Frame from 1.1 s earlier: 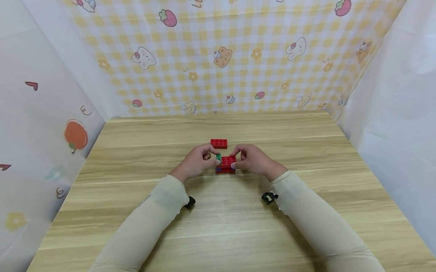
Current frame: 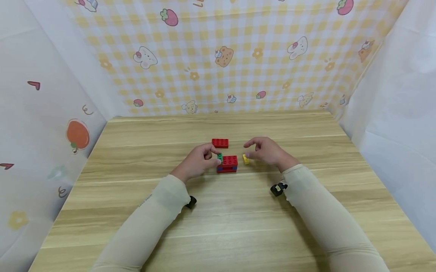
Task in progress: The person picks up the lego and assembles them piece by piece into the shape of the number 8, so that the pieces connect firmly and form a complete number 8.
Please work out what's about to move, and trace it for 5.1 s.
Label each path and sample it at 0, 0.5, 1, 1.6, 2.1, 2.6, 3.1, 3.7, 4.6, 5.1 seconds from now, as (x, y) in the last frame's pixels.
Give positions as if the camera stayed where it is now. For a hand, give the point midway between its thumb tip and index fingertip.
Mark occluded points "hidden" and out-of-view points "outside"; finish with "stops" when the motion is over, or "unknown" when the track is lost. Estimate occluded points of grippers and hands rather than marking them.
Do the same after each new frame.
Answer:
small yellow lego brick: (245, 159) (245, 158) (246, 158) (245, 158) (245, 156) (243, 154) (238, 156) stops
right hand: (243, 152) (243, 157) (243, 159) (243, 159) (242, 157) (240, 155) (234, 157) stops

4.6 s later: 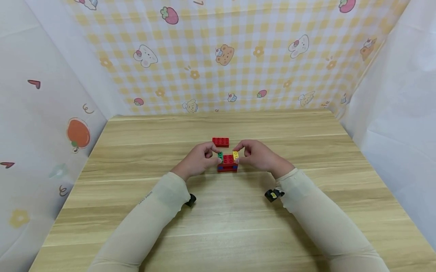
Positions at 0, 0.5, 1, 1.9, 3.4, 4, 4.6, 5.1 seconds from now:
left hand: (219, 158) (219, 158) (219, 157) (211, 142) (214, 142) (213, 141) (212, 139) (215, 143)

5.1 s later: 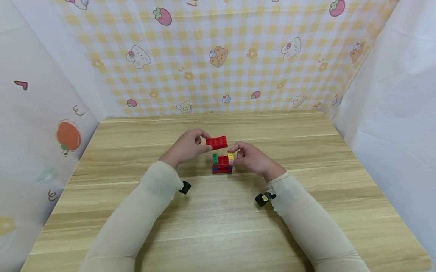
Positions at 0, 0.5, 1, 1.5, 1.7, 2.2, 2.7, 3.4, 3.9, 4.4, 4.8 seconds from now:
small yellow lego brick: (231, 157) (231, 157) (231, 157) (231, 157) (231, 157) (231, 157) (231, 157) (231, 157) (231, 157) (231, 157) (231, 167)
long red lego brick: (217, 143) (220, 149) (222, 151) (222, 152) (222, 153) (222, 154) stops
left hand: (209, 144) (213, 151) (215, 153) (215, 154) (215, 155) (215, 156) stops

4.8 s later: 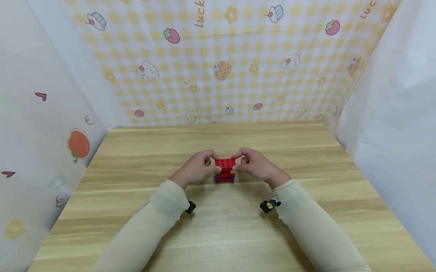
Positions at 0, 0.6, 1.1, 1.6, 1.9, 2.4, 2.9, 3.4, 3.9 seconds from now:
small yellow lego brick: (233, 172) (233, 170) (232, 164) (231, 160) stops
long red lego brick: (225, 164) (225, 161) (225, 156) (224, 153) (224, 152) (225, 153) (225, 152) (226, 154) (225, 157)
left hand: (218, 166) (218, 163) (218, 158) (217, 153) (217, 152) (216, 153) (218, 158) (217, 164) (216, 167)
right hand: (230, 164) (230, 161) (228, 155) (227, 156) (227, 162) (226, 165) (227, 164) stops

